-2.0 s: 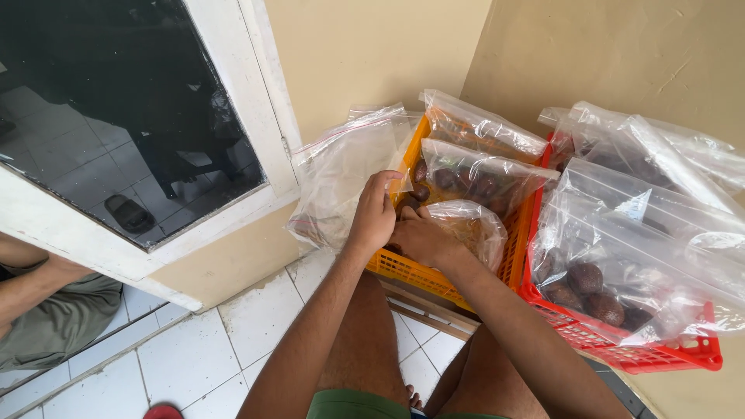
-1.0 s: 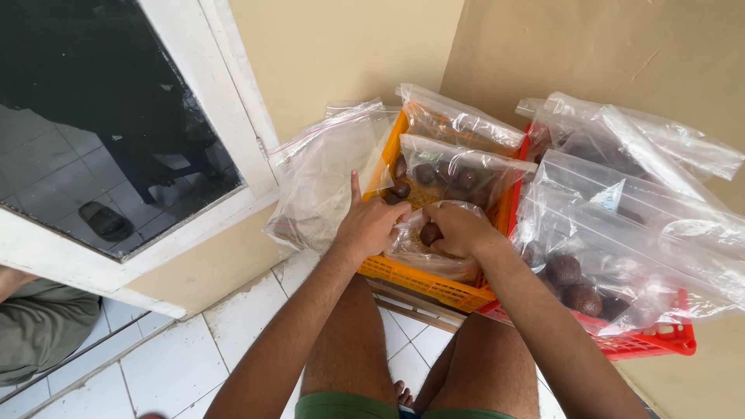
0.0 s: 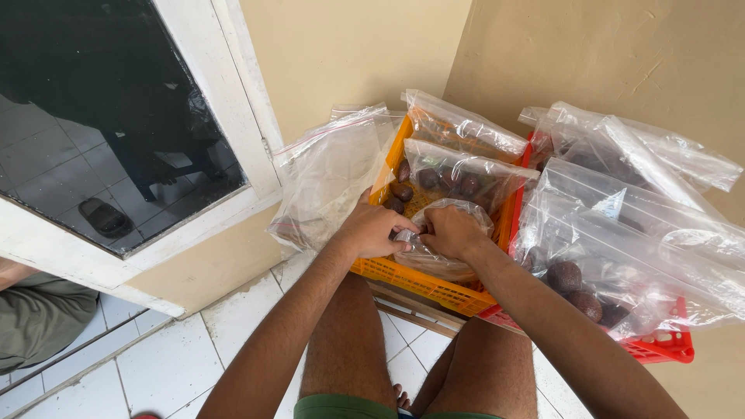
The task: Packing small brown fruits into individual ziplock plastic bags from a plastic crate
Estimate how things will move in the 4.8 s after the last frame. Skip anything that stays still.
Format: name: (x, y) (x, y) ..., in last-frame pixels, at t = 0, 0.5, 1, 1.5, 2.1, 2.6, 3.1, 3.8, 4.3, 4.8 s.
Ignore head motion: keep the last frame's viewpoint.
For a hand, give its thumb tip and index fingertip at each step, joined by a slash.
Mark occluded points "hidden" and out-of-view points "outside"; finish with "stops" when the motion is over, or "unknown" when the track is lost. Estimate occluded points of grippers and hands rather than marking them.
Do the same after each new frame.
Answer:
small brown fruit: hidden hidden hidden (408, 178) (411, 171) (414, 199) hidden hidden hidden hidden
left hand: (408, 248)/(416, 233) (401, 205)/(405, 203) (386, 202)/(399, 197) (413, 225)/(401, 224) (403, 233)/(400, 228) (401, 233)/(399, 230) (396, 227)/(391, 228) (406, 228)/(402, 225) (391, 206)/(388, 206) (392, 213)/(391, 212)
right hand: (421, 241)/(433, 234) (424, 187)/(425, 183) (407, 202)/(394, 197) (405, 191)/(402, 168) (425, 185)/(420, 184) (416, 208)/(406, 197) (423, 255)/(415, 241) (420, 204)/(398, 199) (392, 228)/(381, 230) (396, 250)/(385, 227)

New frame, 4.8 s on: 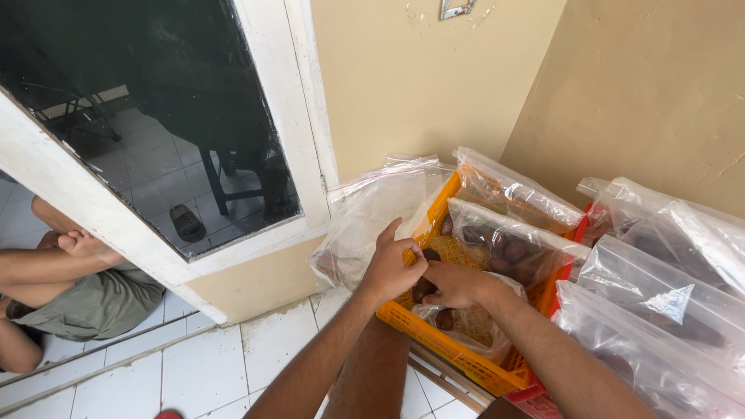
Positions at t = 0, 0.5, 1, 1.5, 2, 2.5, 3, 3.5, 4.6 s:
clear ziplock bag with red seal: (471, 320) (471, 320) (471, 320) (474, 305) (462, 301) (458, 291) (460, 291) (458, 301) (459, 303)
small brown fruit: (447, 226) (456, 225) (482, 189) (480, 206) (470, 282) (460, 284) stops
small brown fruit: (431, 256) (431, 256) (431, 256) (431, 256) (431, 256) (431, 256) (431, 256) (431, 256) (443, 243)
left hand: (421, 264)/(422, 263) (440, 285)/(435, 273) (438, 296)/(437, 287) (430, 292)/(432, 288) (431, 278)/(425, 275) (430, 274)/(423, 272) (437, 277)/(429, 262) (428, 284)/(419, 273) (427, 282)/(422, 274)
right hand: (422, 302)/(416, 277) (452, 231)/(449, 219) (466, 205)/(487, 174) (465, 226)/(483, 193) (467, 302)/(474, 280) (469, 292)/(463, 273) (472, 268)/(466, 257) (470, 270)/(464, 263) (442, 256)/(437, 235)

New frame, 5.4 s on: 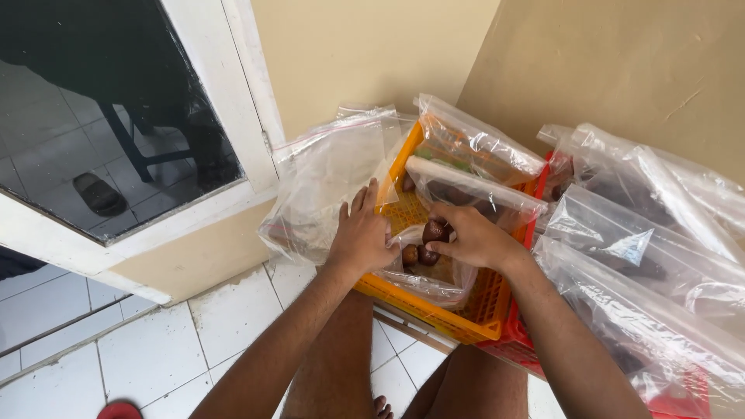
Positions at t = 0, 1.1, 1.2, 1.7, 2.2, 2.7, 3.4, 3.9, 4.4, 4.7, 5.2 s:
clear ziplock bag with red seal: (431, 270) (425, 263) (425, 267) (421, 264) (420, 262) (427, 260) (423, 261) (424, 259) (430, 263) (435, 250) (433, 255)
small brown fruit: (435, 232) (425, 248) hidden hidden hidden (426, 249) (426, 249) (426, 249) (426, 249) hidden hidden
small brown fruit: (409, 183) (409, 183) (409, 183) (409, 183) (409, 183) (409, 183) (408, 172) (444, 252) (446, 262) hidden hidden
left hand: (397, 250)/(389, 243) (395, 250)/(388, 248) (396, 251)/(388, 248) (393, 246)/(387, 246) (395, 245)/(387, 244) (402, 249)/(393, 231) (398, 243)/(390, 235) (403, 243)/(389, 239) (403, 254)/(397, 246) (397, 239)/(388, 234) (363, 220)/(358, 220)
right hand: (426, 247)/(426, 221) (418, 271)/(419, 257) (419, 275)/(421, 262) (424, 274)/(426, 261) (430, 276)/(432, 261) (440, 203)/(437, 198) (402, 180)/(408, 167) (446, 266)/(450, 256) (462, 259)/(467, 240) (467, 239)/(470, 227) (507, 254)/(503, 234)

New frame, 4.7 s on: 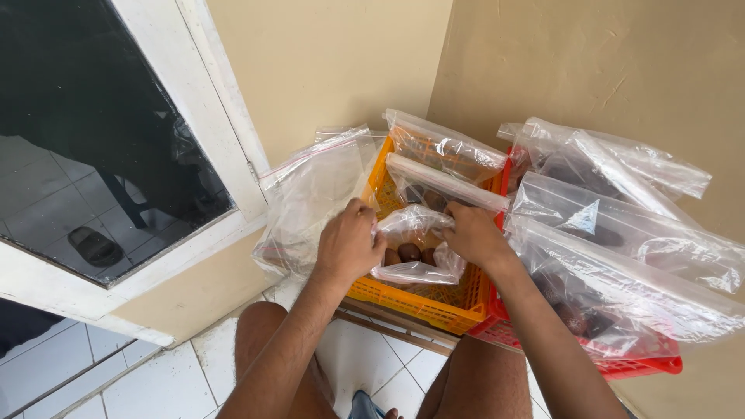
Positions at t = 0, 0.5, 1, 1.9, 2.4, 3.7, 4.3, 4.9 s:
clear ziplock bag with red seal: (417, 247) (415, 252) (423, 247) (414, 241) (413, 232) (420, 237) (431, 245) (433, 244)
left hand: (381, 240)/(372, 237) (347, 228)/(342, 227) (376, 234)/(378, 226) (362, 215)/(353, 203) (359, 200)/(359, 206) (353, 193)/(361, 195) (370, 204)/(372, 182) (350, 194)/(347, 192)
right hand: (445, 233)/(447, 222) (482, 242)/(477, 225) (465, 232)/(468, 212) (478, 238)/(474, 226) (466, 240)/(455, 233) (492, 233)/(481, 219) (487, 225)/(487, 217) (531, 225)/(529, 219)

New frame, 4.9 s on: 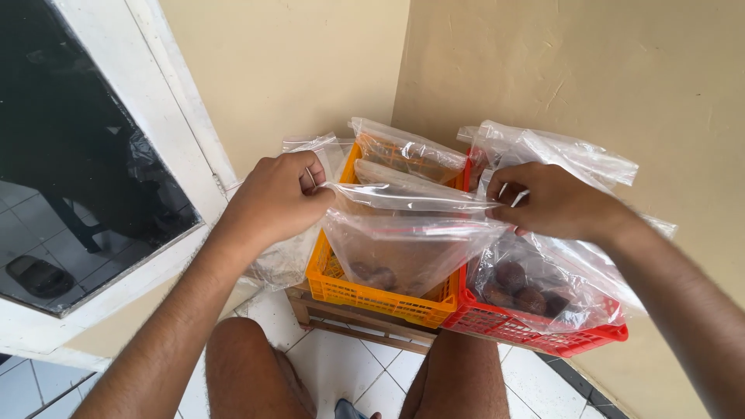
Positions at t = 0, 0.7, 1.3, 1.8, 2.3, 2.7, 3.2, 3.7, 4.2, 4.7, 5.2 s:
clear ziplock bag with red seal: (405, 239) (411, 238) (403, 238) (409, 236) (415, 235) (378, 271) (391, 274) (401, 245) (398, 248) (368, 274) (402, 237)
left hand: (322, 195)/(319, 194) (327, 187)/(328, 196) (308, 187)/(316, 181) (296, 182)/(315, 207) (308, 204)/(305, 204) (366, 266)/(371, 266) (363, 264)/(370, 266) (294, 197)/(297, 197) (341, 267)/(335, 196) (383, 275)/(387, 265) (317, 195)/(314, 187)
right hand: (493, 215)/(490, 210) (486, 223)/(479, 214) (515, 221)/(499, 182) (534, 236)/(522, 218) (509, 234)/(539, 211) (348, 315)/(386, 244) (365, 311)/(365, 276) (483, 249)/(481, 242) (516, 220)/(502, 225) (409, 254)/(396, 235) (525, 203)/(526, 200)

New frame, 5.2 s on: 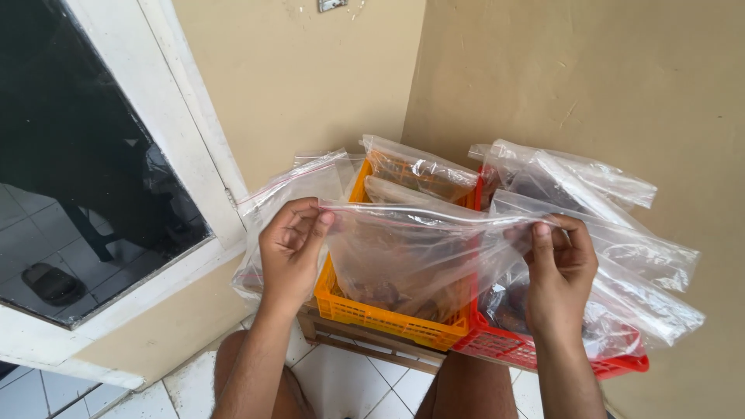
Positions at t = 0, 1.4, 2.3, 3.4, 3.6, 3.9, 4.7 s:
clear ziplock bag with red seal: (413, 258) (408, 264) (405, 259) (419, 273) (422, 266) (410, 266) (412, 264)
left hand: (329, 215)/(326, 206) (350, 215)/(355, 213) (325, 206)/(325, 208) (446, 286)/(438, 281) (475, 294)/(449, 266) (391, 223)/(390, 224) (344, 208)/(345, 209)
right hand: (540, 226)/(541, 223) (370, 218)/(368, 212) (448, 215)/(445, 212) (441, 247)/(436, 242) (447, 241)/(444, 235) (475, 232)/(468, 226) (511, 228)/(510, 226)

